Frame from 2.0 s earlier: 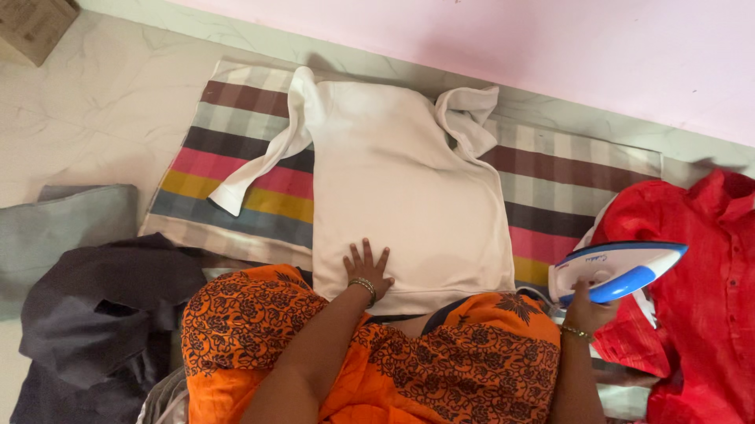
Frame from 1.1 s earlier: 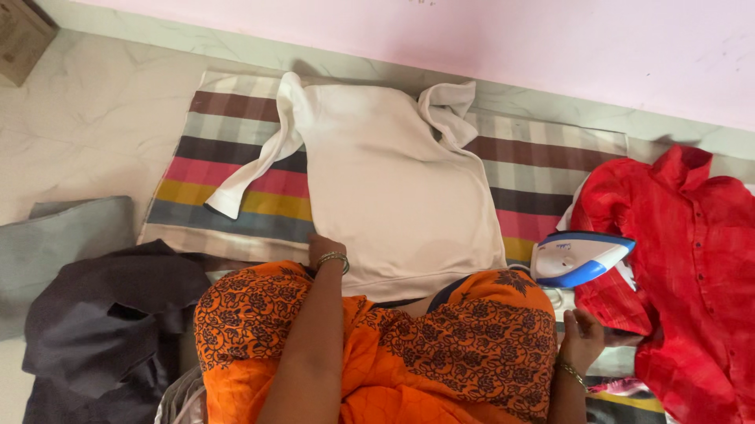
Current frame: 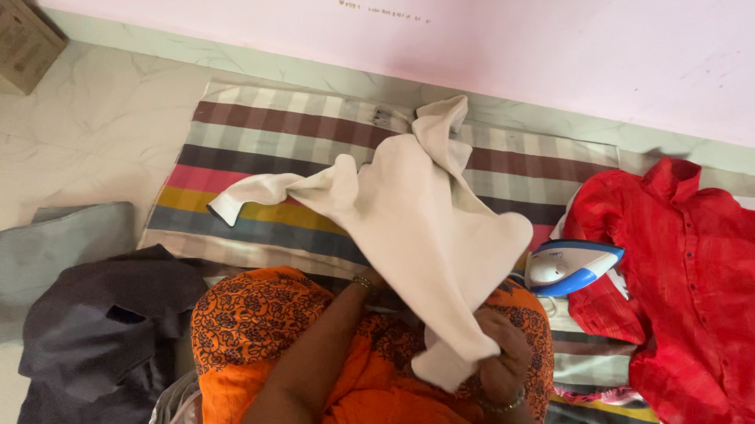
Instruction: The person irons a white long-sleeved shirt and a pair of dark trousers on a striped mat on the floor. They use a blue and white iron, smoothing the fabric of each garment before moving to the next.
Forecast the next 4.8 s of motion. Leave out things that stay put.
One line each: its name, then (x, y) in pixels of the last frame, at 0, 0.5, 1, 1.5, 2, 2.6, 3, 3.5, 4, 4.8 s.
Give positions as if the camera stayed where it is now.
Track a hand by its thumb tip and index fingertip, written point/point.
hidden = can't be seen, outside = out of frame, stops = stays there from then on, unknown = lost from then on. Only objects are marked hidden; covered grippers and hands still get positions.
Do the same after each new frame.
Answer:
white long-sleeved shirt: (425, 236) (353, 247) (336, 154) (372, 197) (367, 202) (376, 195) (378, 198) (370, 182) (398, 158) (379, 203)
left hand: (408, 262)/(414, 252) (386, 230)/(385, 217) (365, 135)/(352, 116) (384, 213)/(379, 189) (315, 224)/(299, 214) (449, 216)/(438, 194) (339, 243)/(312, 238) (297, 196)/(294, 184) (291, 154)/(281, 133) (328, 261)/(323, 245)
right hand: (477, 331)/(472, 317) (525, 391)/(508, 379) (468, 255)/(452, 251) (433, 246)/(441, 238) (403, 262)/(412, 256) (411, 258)/(423, 245) (409, 281)/(415, 252) (445, 221)/(447, 227) (525, 175)/(550, 158) (473, 252)/(479, 237)

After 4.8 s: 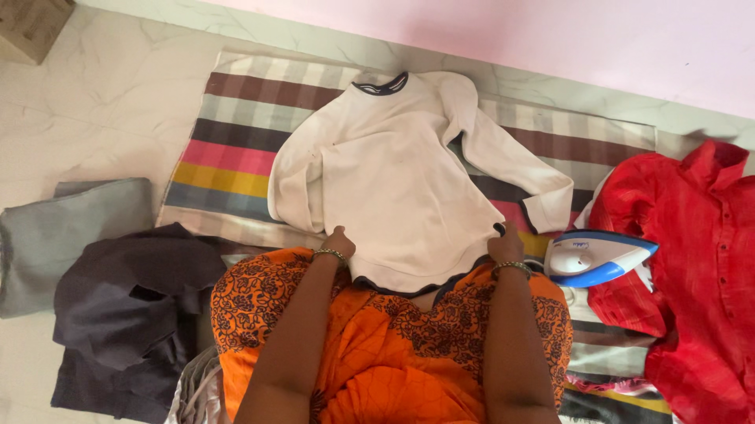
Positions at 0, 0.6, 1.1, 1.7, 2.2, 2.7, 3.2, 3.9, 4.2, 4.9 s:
white long-sleeved shirt: (399, 186) (398, 188) (394, 193) (390, 191) (387, 184) (397, 134) (410, 127) (400, 179) (401, 181) (402, 174)
left hand: (346, 245)/(340, 228) (313, 211)/(268, 201) (221, 147)/(221, 139) (345, 244)/(328, 243) (372, 258)/(358, 254) (325, 120)/(323, 115) (318, 173)/(309, 155) (351, 250)/(343, 219) (359, 277)/(358, 254) (370, 259)/(360, 258)
right hand: (495, 241)/(502, 225) (491, 234)/(495, 220) (488, 236)/(489, 222) (489, 236)/(492, 223) (490, 233)/(497, 221) (507, 139)/(512, 129) (559, 146)/(587, 127) (475, 233)/(481, 220) (444, 257)/(450, 243) (608, 288)/(648, 278)

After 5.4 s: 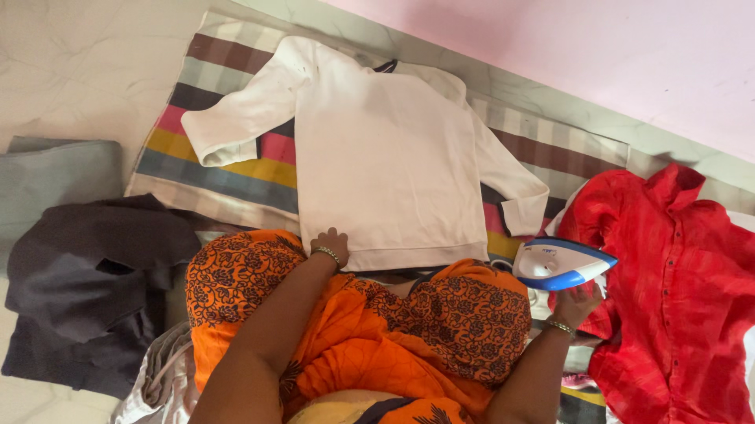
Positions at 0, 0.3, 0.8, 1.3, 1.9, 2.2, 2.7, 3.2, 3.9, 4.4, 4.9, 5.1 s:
blue and white iron: (560, 263) (561, 263) (562, 260) (563, 250) (424, 204) (413, 207) (413, 169) (412, 200) (411, 178) (409, 183) (405, 220) (403, 213)
left hand: (349, 253)/(342, 241) (348, 256)/(345, 238) (350, 257)/(346, 238) (345, 258)/(349, 234) (341, 264)/(353, 231) (344, 270)/(352, 231) (349, 270)/(356, 231) (349, 273)/(354, 232) (350, 275)/(355, 234) (351, 272)/(356, 234) stops
right hand: (562, 275)/(598, 274) (569, 258)/(584, 252) (533, 281)/(548, 276) (539, 257)/(560, 250) (436, 207)/(443, 184) (423, 215)/(423, 188) (420, 177)/(427, 150) (422, 205)/(430, 175) (428, 192)/(432, 159) (426, 193)/(426, 158) (425, 229)/(420, 195) (422, 225)/(418, 191)

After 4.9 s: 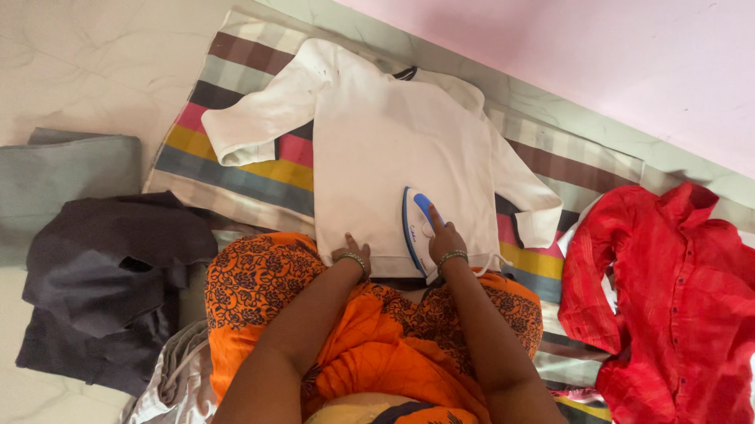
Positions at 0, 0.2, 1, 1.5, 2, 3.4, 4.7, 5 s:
blue and white iron: (422, 230) (420, 226) (412, 186) (409, 226) (406, 204) (398, 223) (410, 219) (414, 217)
right hand: (436, 238)/(433, 204) (434, 234)/(431, 199) (425, 194)/(422, 158) (426, 233)/(417, 199) (420, 213)/(417, 178) (418, 231)/(406, 198) (417, 229)/(428, 194) (420, 228)/(434, 194)

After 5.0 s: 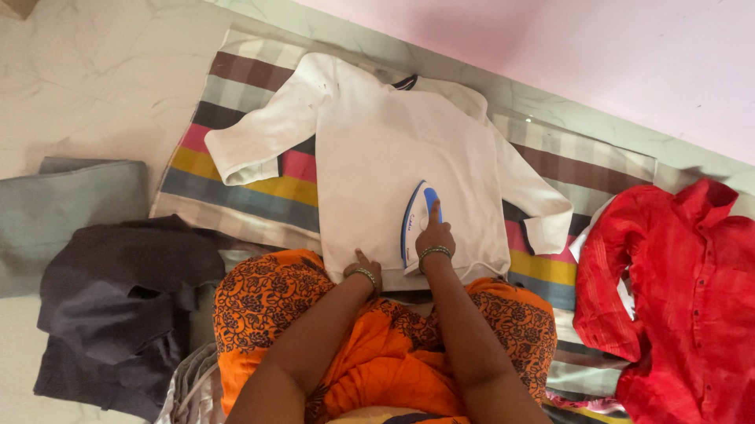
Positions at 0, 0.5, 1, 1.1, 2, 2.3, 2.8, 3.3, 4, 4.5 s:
blue and white iron: (421, 223) (434, 189) (440, 210) (441, 216) (451, 204) (451, 205) (444, 226) (441, 226) (444, 207) (441, 234)
right hand: (428, 234)/(441, 198) (440, 197)/(458, 164) (445, 219)/(465, 186) (445, 224)/(465, 191) (458, 213)/(476, 183) (456, 214)/(477, 182) (451, 237)/(463, 200) (449, 238)/(459, 202) (451, 218)/(463, 181) (451, 242)/(457, 205)

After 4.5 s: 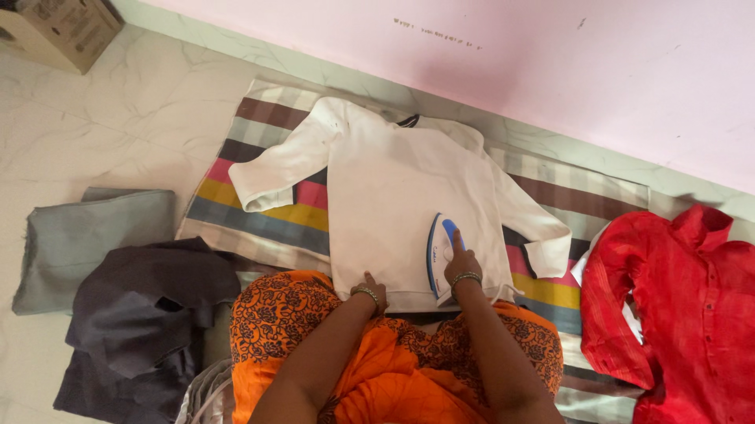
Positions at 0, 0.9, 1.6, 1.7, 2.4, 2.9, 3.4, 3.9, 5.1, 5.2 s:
blue and white iron: (445, 256) (443, 228) (433, 255) (432, 256) (425, 234) (422, 230) (417, 256) stops
right hand: (455, 263)/(459, 228) (452, 237)/(459, 203) (448, 263)/(445, 228) (448, 265)/(445, 230) (439, 242)/(435, 209) (436, 236)/(431, 202) (433, 263)/(427, 229) (428, 256)/(423, 223) stops

